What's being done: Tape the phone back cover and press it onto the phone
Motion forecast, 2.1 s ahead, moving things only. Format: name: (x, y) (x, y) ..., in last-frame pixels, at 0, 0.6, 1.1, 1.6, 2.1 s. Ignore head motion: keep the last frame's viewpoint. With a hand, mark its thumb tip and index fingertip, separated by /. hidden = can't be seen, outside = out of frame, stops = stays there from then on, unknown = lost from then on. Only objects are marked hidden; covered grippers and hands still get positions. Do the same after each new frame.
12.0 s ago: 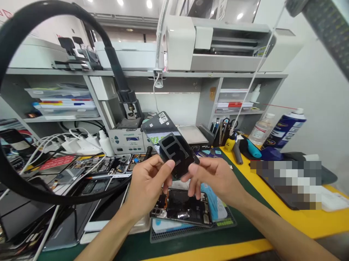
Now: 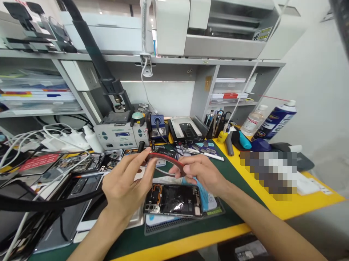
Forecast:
red tape roll: (166, 164) (164, 159) (162, 160) (164, 157) (162, 159)
left hand: (150, 160)/(154, 151) (152, 154)/(150, 150) (155, 155)/(153, 157) (163, 171)/(162, 163) (170, 179)/(173, 166)
right hand: (182, 170)/(170, 174) (184, 173)/(173, 172) (183, 175)/(173, 171) (181, 170)/(170, 166) (182, 171)/(169, 164)

